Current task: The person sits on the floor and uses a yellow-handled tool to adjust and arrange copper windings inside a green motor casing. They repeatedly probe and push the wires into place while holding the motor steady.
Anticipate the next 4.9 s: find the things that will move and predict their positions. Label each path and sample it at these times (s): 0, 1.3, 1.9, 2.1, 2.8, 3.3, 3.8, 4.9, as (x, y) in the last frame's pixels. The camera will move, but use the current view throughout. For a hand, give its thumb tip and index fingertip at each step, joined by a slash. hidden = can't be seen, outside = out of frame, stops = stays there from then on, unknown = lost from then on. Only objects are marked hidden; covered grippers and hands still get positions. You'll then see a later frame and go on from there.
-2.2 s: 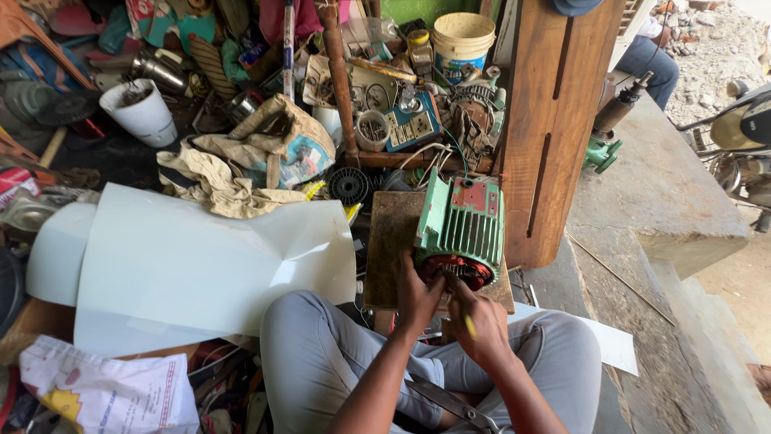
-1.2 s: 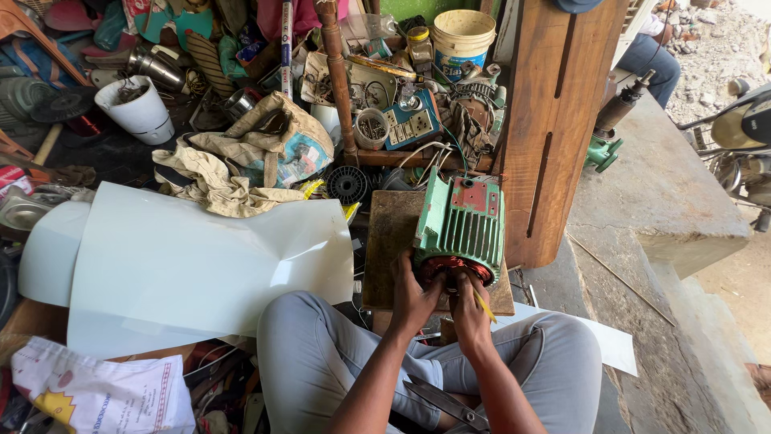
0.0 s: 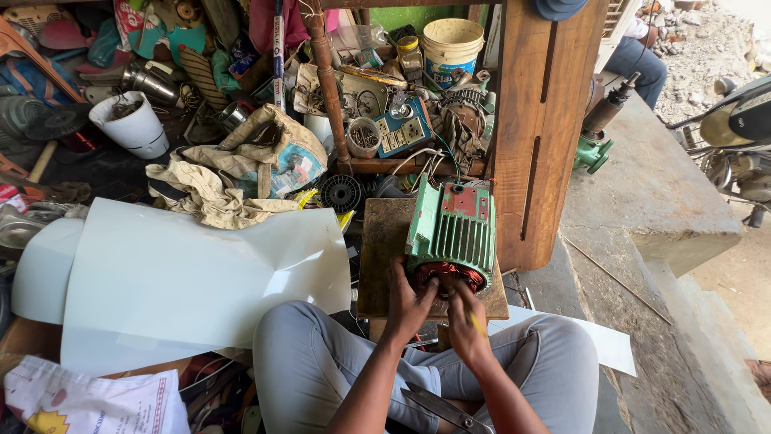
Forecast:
green finned motor casing: (453, 235) (457, 229) (455, 241) (457, 235) (450, 223) (457, 220) (456, 221) (462, 213)
thin yellow stick tool: (475, 321) (599, 365) (499, 362) (488, 344) (470, 316) (485, 305) (478, 303) (470, 294)
left hand: (436, 280)/(408, 255) (405, 194)/(424, 182) (398, 223)/(404, 242) (405, 243)/(408, 234) (454, 271)/(451, 261) (456, 266)/(457, 258) (455, 263)/(456, 256) (469, 285)/(458, 261)
right hand: (456, 292)/(444, 279) (599, 358)/(588, 339) (483, 350)/(479, 333) (477, 332)/(470, 311) (462, 294)/(460, 269) (473, 279)/(469, 259) (470, 274)/(463, 254) (477, 269)/(468, 247)

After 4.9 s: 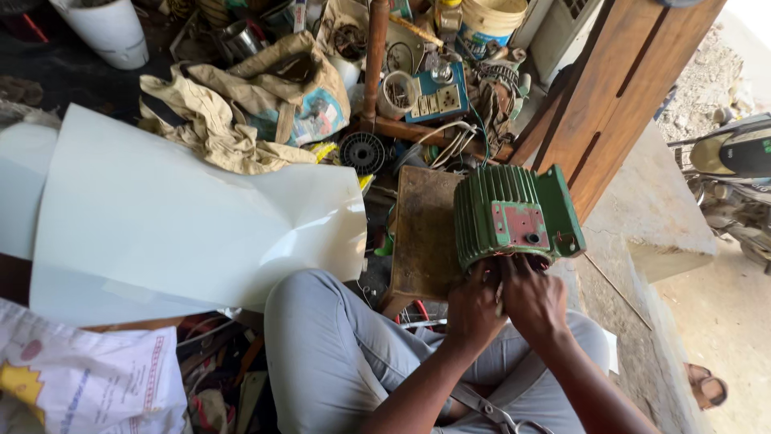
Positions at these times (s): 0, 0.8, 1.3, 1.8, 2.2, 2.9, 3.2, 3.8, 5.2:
green finned motor casing: (512, 218) (515, 220) (514, 216) (509, 220) (514, 221) (513, 225) (513, 223) (515, 223) (488, 236)
thin yellow stick tool: (500, 304) (498, 327) (526, 307) (523, 316) (515, 324) (511, 322) (487, 310) (519, 334) (539, 299)
left hand: (507, 295)/(500, 269) (500, 289)/(505, 272) (506, 279)/(507, 265) (502, 274)/(505, 260) (503, 287)/(507, 269) (502, 290)/(505, 274) (506, 297)/(500, 287) (503, 295)/(507, 275) (445, 180)/(447, 202)
right hand: (513, 279)/(506, 254) (515, 300)/(511, 261) (516, 273)/(520, 257) (513, 280)/(517, 255) (507, 294)/(519, 257) (520, 291)/(519, 257) (506, 284)/(507, 257) (518, 302)/(516, 269) (514, 282)/(529, 289)

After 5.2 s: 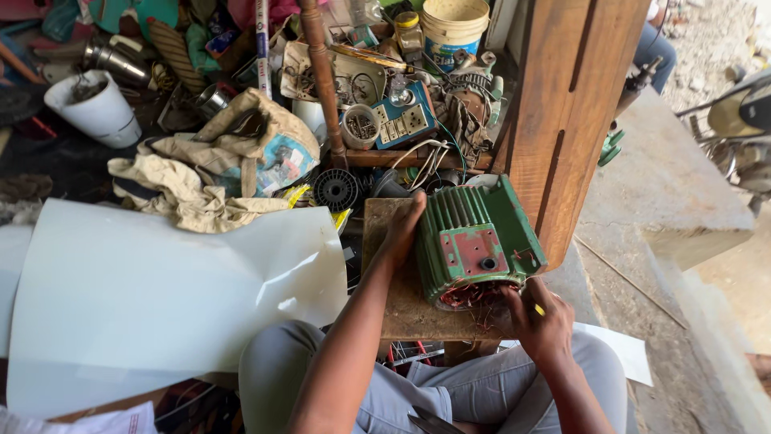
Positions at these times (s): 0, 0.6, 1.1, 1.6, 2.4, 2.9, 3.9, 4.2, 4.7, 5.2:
green finned motor casing: (475, 245) (426, 267) (413, 246) (417, 259) (447, 232) (454, 230) (415, 261) (426, 255) (434, 247) (444, 236)
thin yellow stick tool: (536, 307) (497, 281) (468, 261) (475, 265) (555, 302) (510, 279) (474, 310) (467, 319) (478, 333) (503, 331)
left hand: (422, 194)/(433, 214) (353, 233)/(372, 254) (356, 198)/(357, 210) (380, 181)/(359, 199) (457, 154)/(416, 173) (473, 164)/(436, 173) (371, 198)/(370, 206) (432, 327)/(378, 264) (433, 309)/(386, 252) (452, 344)/(445, 303)
right hand: (507, 291)/(524, 296) (480, 285)/(481, 280) (465, 265)/(467, 249) (459, 272)/(471, 284) (522, 283)/(521, 281) (495, 269)/(480, 255) (460, 297)/(448, 297) (449, 301)/(440, 300) (454, 307)/(441, 291) (473, 299)/(462, 284)

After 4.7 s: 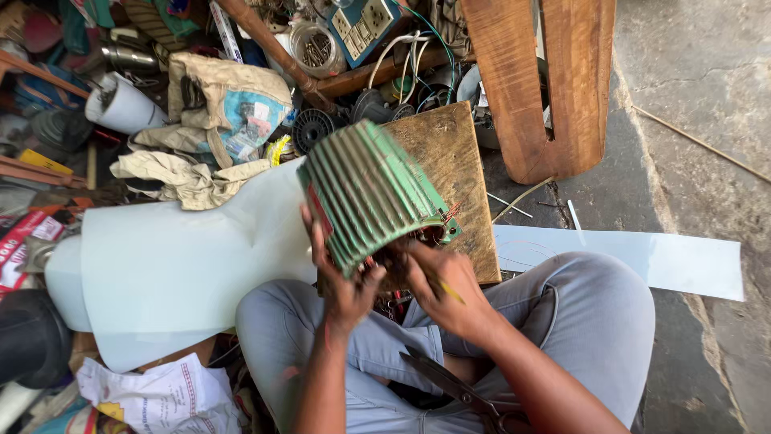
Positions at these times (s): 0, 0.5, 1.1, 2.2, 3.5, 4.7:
green finned motor casing: (373, 201) (381, 187) (387, 190) (387, 183) (379, 190) (387, 183)
thin yellow stick tool: (447, 288) (472, 284) (435, 282) (411, 274) (438, 275) (409, 283)
left hand: (382, 272)/(313, 224) (413, 305)/(391, 264) (409, 299)/(394, 268) (411, 300)/(399, 291) (411, 299)/(384, 254) (412, 296)/(390, 256)
right hand: (411, 264)/(398, 247) (430, 252)/(419, 235) (405, 264)/(411, 252) (393, 257)/(397, 242) (402, 247)/(396, 237) (405, 260)/(398, 239)

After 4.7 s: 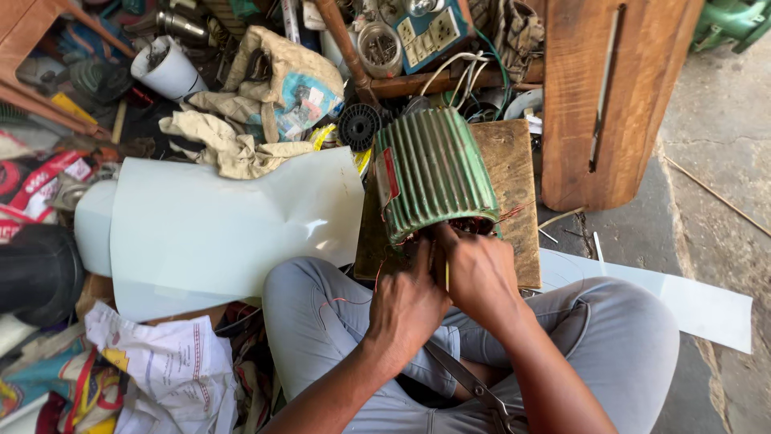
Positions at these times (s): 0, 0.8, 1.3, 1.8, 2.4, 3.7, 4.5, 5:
thin yellow stick tool: (447, 274) (486, 269) (490, 275) (423, 290) (435, 270) (421, 266) (466, 285) (459, 290)
left hand: (442, 291)/(425, 250) (443, 298)/(429, 261) (431, 238)/(345, 211) (421, 228)/(367, 207) (417, 229)/(366, 207) (423, 234)/(367, 213) (423, 230)/(375, 212) (423, 233)/(378, 216)
right hand: (446, 251)/(440, 231) (450, 247)/(440, 232) (459, 247)/(450, 234) (440, 261)/(433, 216) (421, 243)/(426, 238) (425, 248)/(427, 245) (450, 253)/(438, 227) (444, 267)/(432, 226)

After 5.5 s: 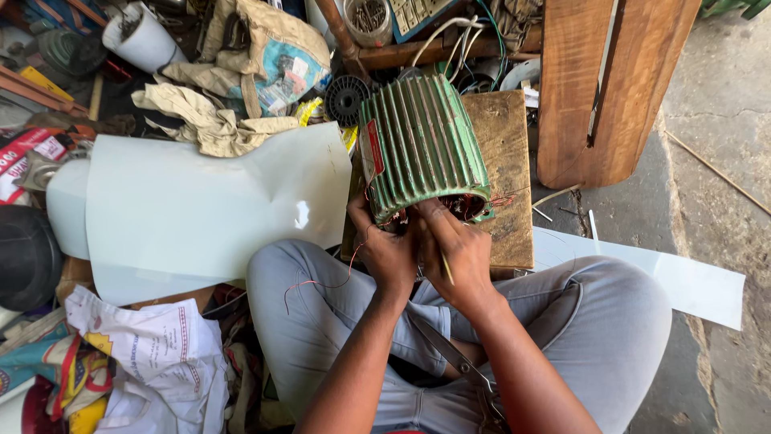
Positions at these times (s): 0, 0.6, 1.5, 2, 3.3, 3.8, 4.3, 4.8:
thin yellow stick tool: (446, 265) (398, 259) (430, 265) (430, 276) (449, 255) (480, 247) (475, 245) (477, 272)
left hand: (416, 209)/(374, 194) (416, 211)/(371, 195) (422, 208)/(371, 195) (417, 207)/(371, 197) (418, 205)/(351, 185) (420, 208)/(360, 179) (414, 212)/(347, 180) (421, 210)/(357, 178)
right hand: (427, 226)/(420, 205) (416, 229)/(424, 220) (423, 224)/(433, 215) (426, 233)/(430, 218) (429, 222)/(428, 216) (452, 222)/(439, 207) (454, 222)/(441, 206) (445, 231)/(432, 211)

